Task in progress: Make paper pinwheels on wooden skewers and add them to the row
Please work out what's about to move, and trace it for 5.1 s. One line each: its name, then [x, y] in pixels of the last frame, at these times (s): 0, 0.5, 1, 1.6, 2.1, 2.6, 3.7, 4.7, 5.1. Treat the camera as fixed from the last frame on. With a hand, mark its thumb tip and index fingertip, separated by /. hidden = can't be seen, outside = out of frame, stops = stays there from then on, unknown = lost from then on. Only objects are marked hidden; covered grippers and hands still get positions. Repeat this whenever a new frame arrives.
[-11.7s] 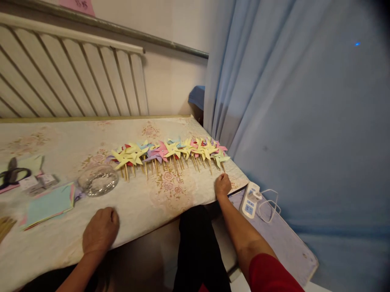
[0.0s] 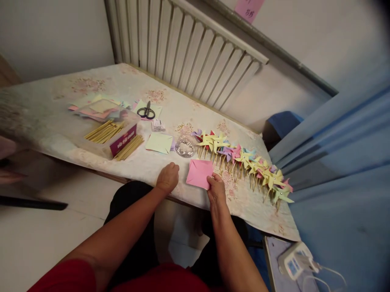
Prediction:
pink paper square with pale yellow sheet beneath: [200, 174] [197, 180] [197, 181] [197, 181] [200, 180] [200, 181] stops
left hand: [176, 171]/[177, 173] [177, 172]/[177, 172] [177, 172]/[177, 172] [184, 175]/[186, 174] [187, 174]/[190, 173] [188, 174]/[192, 172] [184, 178]/[188, 179] [200, 180]/[204, 175] [201, 185]/[204, 176]
right hand: [207, 178]/[209, 174] [209, 186]/[211, 178] [216, 188]/[214, 181] [217, 186]/[215, 178] [216, 186]/[214, 177] [216, 186]/[215, 177] [215, 188]/[213, 179] [217, 187]/[214, 180] [218, 187]/[216, 181]

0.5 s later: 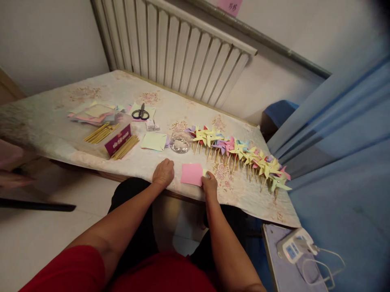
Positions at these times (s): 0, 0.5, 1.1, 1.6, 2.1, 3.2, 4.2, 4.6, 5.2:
left hand: [172, 167]/[172, 168] [172, 167]/[172, 167] [179, 170]/[181, 169] [182, 169]/[185, 168] [182, 169]/[187, 167] [179, 173]/[183, 174] [193, 174]/[198, 169] [196, 178]/[199, 169] [195, 178]/[200, 169]
right hand: [204, 179]/[206, 171] [211, 180]/[209, 174] [212, 178]/[210, 171] [210, 178]/[208, 170] [211, 179]/[209, 170] [210, 181]/[208, 172] [211, 180]/[209, 173] [213, 179]/[210, 173] [192, 178]/[195, 167]

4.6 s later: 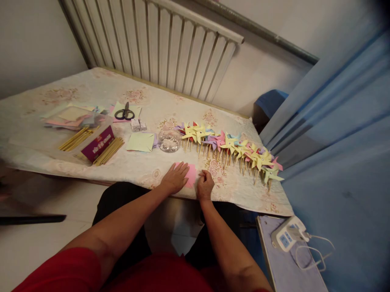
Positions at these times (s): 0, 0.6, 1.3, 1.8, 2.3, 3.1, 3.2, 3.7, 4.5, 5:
right hand: [204, 177]/[202, 171] [183, 178]/[185, 166] [184, 180]/[190, 167] [194, 183]/[201, 171] [182, 193]/[187, 177] [181, 180]/[186, 168] [183, 180]/[188, 168] [191, 175]/[196, 165] [197, 176]/[200, 167] [183, 179]/[188, 167]

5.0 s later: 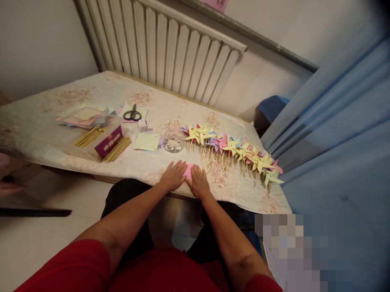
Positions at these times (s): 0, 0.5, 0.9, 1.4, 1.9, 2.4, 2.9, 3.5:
left hand: [186, 176]/[189, 166] [180, 173]/[181, 164] [166, 170]/[169, 163] [166, 171]/[169, 164] [166, 171]/[169, 165] [160, 166]/[161, 161] stops
right hand: [186, 178]/[191, 167] [196, 183]/[202, 173] [197, 183]/[202, 174] stops

